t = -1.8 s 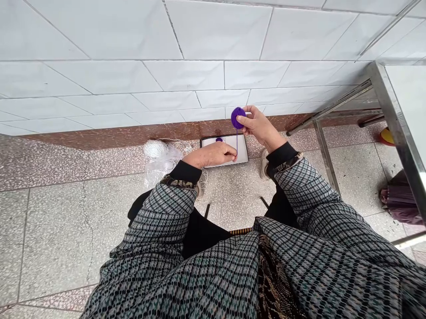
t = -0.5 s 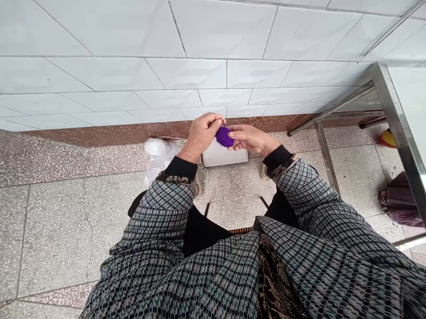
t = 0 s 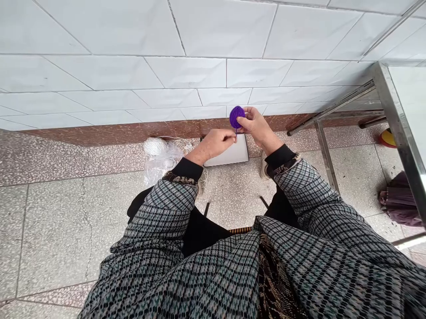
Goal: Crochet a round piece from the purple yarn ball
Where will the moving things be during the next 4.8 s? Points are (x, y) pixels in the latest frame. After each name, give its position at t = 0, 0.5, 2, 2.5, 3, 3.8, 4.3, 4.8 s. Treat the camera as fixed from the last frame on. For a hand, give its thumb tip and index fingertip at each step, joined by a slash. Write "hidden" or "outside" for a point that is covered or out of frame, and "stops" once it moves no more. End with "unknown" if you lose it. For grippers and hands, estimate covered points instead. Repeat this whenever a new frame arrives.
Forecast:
large purple yarn ball: (237, 117) (231, 134) (236, 127) (235, 140) (242, 112) (232, 137) (239, 117) (234, 141)
left hand: (233, 139)/(233, 144) (223, 131)/(225, 135) (226, 134)/(226, 139) (224, 135)/(225, 140) (231, 136)/(230, 143) (221, 129)/(222, 134) (231, 137)/(232, 143) (221, 129)/(223, 133)
right hand: (232, 119)/(237, 112) (231, 140)/(228, 129) (233, 128)/(232, 119) (233, 143)/(231, 133) (239, 104)/(239, 105) (228, 140)/(226, 137) (233, 118)/(236, 114) (228, 144)/(229, 137)

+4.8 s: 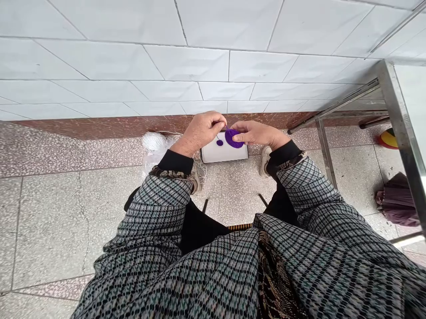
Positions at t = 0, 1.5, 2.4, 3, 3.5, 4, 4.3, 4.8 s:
large purple yarn ball: (234, 137) (237, 130) (235, 133) (239, 116) (235, 126) (232, 133) (241, 112) (233, 144)
small purple yarn ball: (220, 143) (220, 143) (220, 143) (223, 158) (226, 150) (225, 145) (222, 146) (216, 147)
left hand: (222, 125)/(224, 129) (228, 133)/(231, 138) (224, 129)/(227, 133) (234, 139)/(235, 145) (225, 127)/(226, 132) (219, 120)/(222, 125) (231, 136)/(233, 141) (221, 124)/(224, 129)
right hand: (228, 140)/(230, 134) (234, 134)/(236, 125) (233, 137)/(232, 130) (232, 117)/(236, 113) (228, 131)/(229, 123) (229, 138)/(228, 129) (232, 115)/(240, 111) (231, 147)/(229, 137)

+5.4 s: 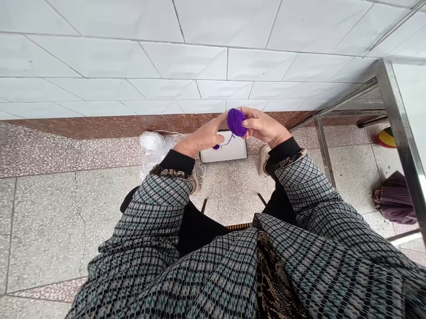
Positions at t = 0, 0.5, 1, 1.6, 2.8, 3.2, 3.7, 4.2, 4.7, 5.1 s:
large purple yarn ball: (237, 122) (243, 111) (233, 136) (232, 133) (234, 120) (234, 131) (231, 125) (235, 118) (225, 134) (236, 118)
small purple yarn ball: (216, 146) (216, 146) (216, 146) (216, 146) (216, 146) (215, 157) (220, 153) stops
left hand: (226, 137)/(235, 124) (237, 136)/(238, 141) (223, 123)/(225, 129) (222, 122)/(225, 128) (228, 127)/(230, 132) (224, 129)/(227, 134) (222, 125)/(225, 130) (226, 140)/(229, 146) (216, 127)/(220, 132) (226, 139)/(230, 145)
right hand: (234, 123)/(232, 119) (233, 109)/(244, 110) (231, 139)/(230, 130) (231, 136)/(232, 129) (227, 122)/(231, 114) (232, 136)/(231, 124) (228, 129)/(226, 120) (231, 121)/(235, 112) (223, 138)/(221, 131) (229, 121)/(236, 113)

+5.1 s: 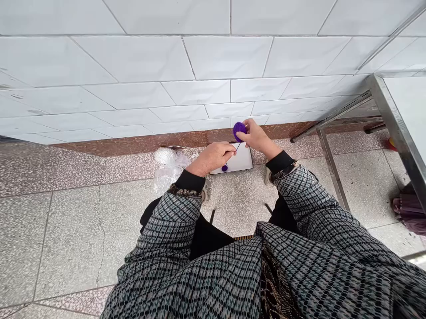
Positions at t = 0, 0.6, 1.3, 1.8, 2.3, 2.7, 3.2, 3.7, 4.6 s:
large purple yarn ball: (240, 132) (235, 136) (235, 147) (238, 131) (237, 145) (235, 139) (242, 138) (237, 141) (236, 143)
small purple yarn ball: (224, 167) (224, 167) (224, 167) (224, 167) (224, 167) (224, 167) (230, 165) (243, 166) (232, 168)
left hand: (232, 152)/(235, 157) (224, 143)/(228, 146) (222, 138)/(225, 143) (233, 147)/(236, 152) (227, 141)/(229, 145) (229, 133)/(229, 140) (234, 147)/(233, 152) (228, 137)/(229, 142) (225, 138)/(228, 142)
right hand: (234, 136)/(240, 128) (230, 138)/(231, 133) (232, 151)/(234, 144) (231, 131)/(234, 126) (228, 148)/(233, 143) (230, 140)/(230, 134) (235, 139)/(240, 132) (234, 143)/(230, 137) (231, 143)/(230, 139)

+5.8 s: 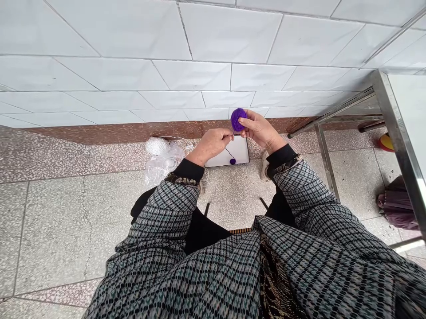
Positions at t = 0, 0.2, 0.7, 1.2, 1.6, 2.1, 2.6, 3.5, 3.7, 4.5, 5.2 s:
large purple yarn ball: (239, 120) (240, 122) (240, 121) (244, 123) (236, 125) (240, 129) (235, 141) (237, 141) (238, 135) (237, 140) (240, 135)
left hand: (229, 137)/(233, 142) (232, 144)/(235, 150) (225, 139)/(227, 144) (200, 114)/(201, 106) (238, 138)/(240, 122) (230, 135)/(232, 139) (224, 128)/(225, 132) (225, 129)/(227, 134) (224, 129)/(226, 133) (225, 131)/(228, 136) (231, 138)/(234, 143)
right hand: (229, 117)/(234, 115) (232, 121)/(237, 115) (231, 116)/(236, 117) (239, 126)/(239, 121) (230, 125)/(232, 123) (232, 131)/(237, 125) (229, 143)/(231, 138) (231, 144)/(231, 138) (234, 136)/(231, 133) (231, 144)/(233, 138) (234, 136)/(237, 131)

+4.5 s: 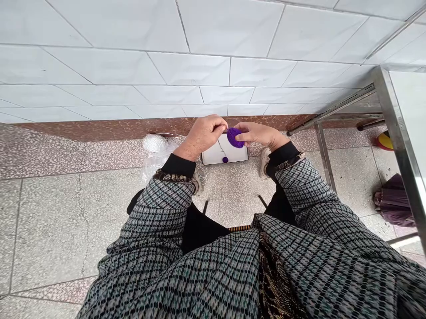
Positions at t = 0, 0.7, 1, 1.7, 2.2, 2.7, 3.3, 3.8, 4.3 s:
large purple yarn ball: (236, 137) (239, 132) (234, 138) (234, 136) (237, 119) (236, 132) (238, 120) (234, 139) (239, 115)
left hand: (224, 128)/(227, 133) (230, 135)/(233, 140) (223, 125)/(226, 130) (223, 127)/(228, 131) (228, 134)/(232, 139) (226, 129)/(229, 134) (231, 138)/(235, 143) (224, 130)/(227, 135) (232, 142)/(235, 147)
right hand: (230, 141)/(232, 135) (233, 133)/(236, 128) (229, 138)/(227, 134) (227, 136)/(229, 130) (234, 115)/(235, 115) (225, 132)/(232, 133) (231, 117)/(235, 115) (229, 141)/(229, 135) (230, 113)/(235, 111)

